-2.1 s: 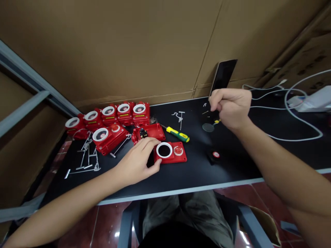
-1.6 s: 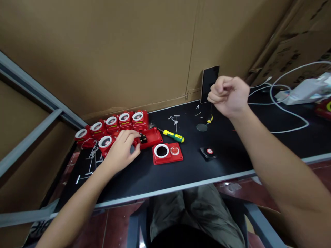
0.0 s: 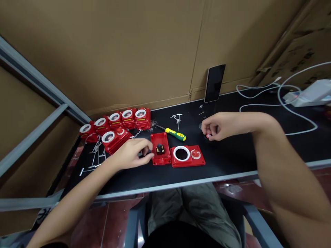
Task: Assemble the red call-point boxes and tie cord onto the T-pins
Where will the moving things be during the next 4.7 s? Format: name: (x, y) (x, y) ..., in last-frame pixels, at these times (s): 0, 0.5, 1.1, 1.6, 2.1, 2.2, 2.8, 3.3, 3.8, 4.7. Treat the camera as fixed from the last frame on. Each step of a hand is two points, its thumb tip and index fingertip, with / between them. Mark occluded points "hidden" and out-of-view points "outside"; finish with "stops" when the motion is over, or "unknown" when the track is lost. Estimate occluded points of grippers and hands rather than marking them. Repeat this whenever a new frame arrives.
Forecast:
red call-point base box: (160, 149) (159, 156) (160, 153) (161, 150) stops
black square insert with red and white centre: (210, 132) (157, 148) (158, 147) stops
clear round disc: (201, 126) (201, 126) (201, 126) (201, 126) (203, 127) (203, 127) (166, 136) (159, 146) stops
left hand: (154, 153)/(151, 153) (154, 147)/(151, 143) (157, 150)/(156, 144) (158, 153)/(156, 143) (159, 156)/(157, 143) stops
right hand: (211, 141)/(207, 137) (160, 148)/(153, 149) (166, 139)/(157, 141) (203, 106)/(203, 108) (206, 130)/(209, 126) (205, 130)/(208, 126) (171, 144)/(167, 134) (165, 153)/(158, 144) (165, 143)/(165, 138) (182, 162)/(181, 152)

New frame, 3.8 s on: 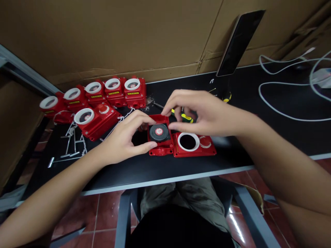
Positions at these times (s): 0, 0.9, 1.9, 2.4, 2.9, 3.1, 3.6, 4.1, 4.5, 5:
red call-point cover with white ring: (194, 145) (194, 145) (203, 136) (170, 116) (156, 123) (156, 125) (160, 128) (159, 131) stops
red call-point base box: (160, 138) (161, 137) (159, 136) (158, 145) (160, 151) stops
left hand: (158, 144)/(155, 128) (158, 145)/(156, 128) (159, 159)/(159, 127) (160, 162)/(158, 120) unknown
right hand: (168, 129)/(167, 122) (188, 154)/(186, 139) (205, 144)/(205, 132) (186, 132)/(176, 106) (170, 140)/(154, 111) (170, 142)/(153, 113) (164, 142)/(153, 119) (160, 145)/(152, 124) (160, 145)/(152, 124) (175, 124)/(175, 126)

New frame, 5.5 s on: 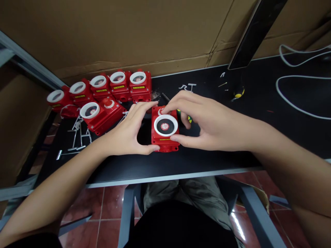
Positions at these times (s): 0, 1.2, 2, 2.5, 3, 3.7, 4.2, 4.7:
red call-point cover with white ring: (165, 127) (165, 127) (156, 116) (157, 113) (156, 110) (157, 120) (160, 126) (160, 127)
red call-point base box: (166, 148) (167, 148) (154, 135) (154, 131) (152, 127) (159, 133) (161, 138) (161, 139)
black square insert with red and white centre: (164, 127) (164, 127) (153, 114) (153, 110) (151, 109) (149, 115) (153, 123) (152, 123)
clear round disc: (165, 127) (164, 126) (153, 114) (153, 109) (152, 108) (149, 115) (153, 122) (152, 123)
left hand: (160, 150)/(160, 105) (161, 157)/(155, 101) (144, 133)/(147, 99) (158, 141)/(139, 93) (155, 133)/(137, 93) (150, 139)/(149, 112) (151, 147)/(151, 120) (150, 148)/(151, 121)
right hand: (171, 141)/(162, 122) (193, 115)/(190, 123) (183, 121)/(190, 114) (188, 120)/(201, 123) (234, 66)/(237, 74) (235, 72)/(226, 77) (238, 99)/(229, 99) unknown

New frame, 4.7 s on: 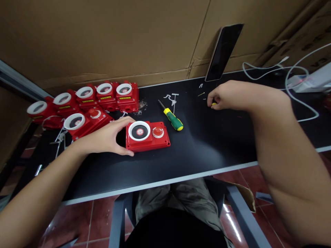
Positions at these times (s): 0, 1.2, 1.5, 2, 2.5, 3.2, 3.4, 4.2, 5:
green and yellow screwdriver: (172, 117) (172, 117) (172, 117) (172, 117) (172, 117) (172, 117) (172, 117) (177, 101) (202, 67)
small silver screw: hidden hidden hidden (175, 114) (172, 133) (169, 139) stops

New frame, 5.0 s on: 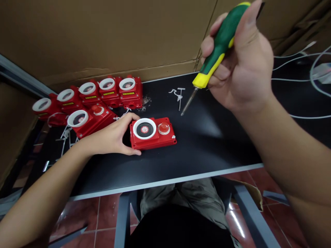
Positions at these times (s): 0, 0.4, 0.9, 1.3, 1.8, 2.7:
green and yellow screwdriver: (217, 54) (193, 84) (192, 84) (194, 88) (197, 86) (199, 85)
right hand: (228, 4)/(211, 40) (193, 51)/(184, 72) (188, 60)/(182, 74) (200, 62)/(180, 78) (199, 67)/(181, 82) (191, 71)/(179, 78)

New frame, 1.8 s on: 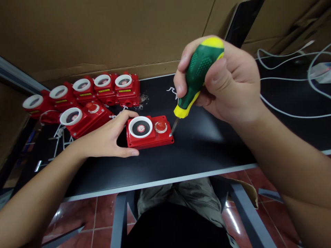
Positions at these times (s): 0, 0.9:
right hand: (197, 60)/(178, 77) (189, 65)/(176, 73)

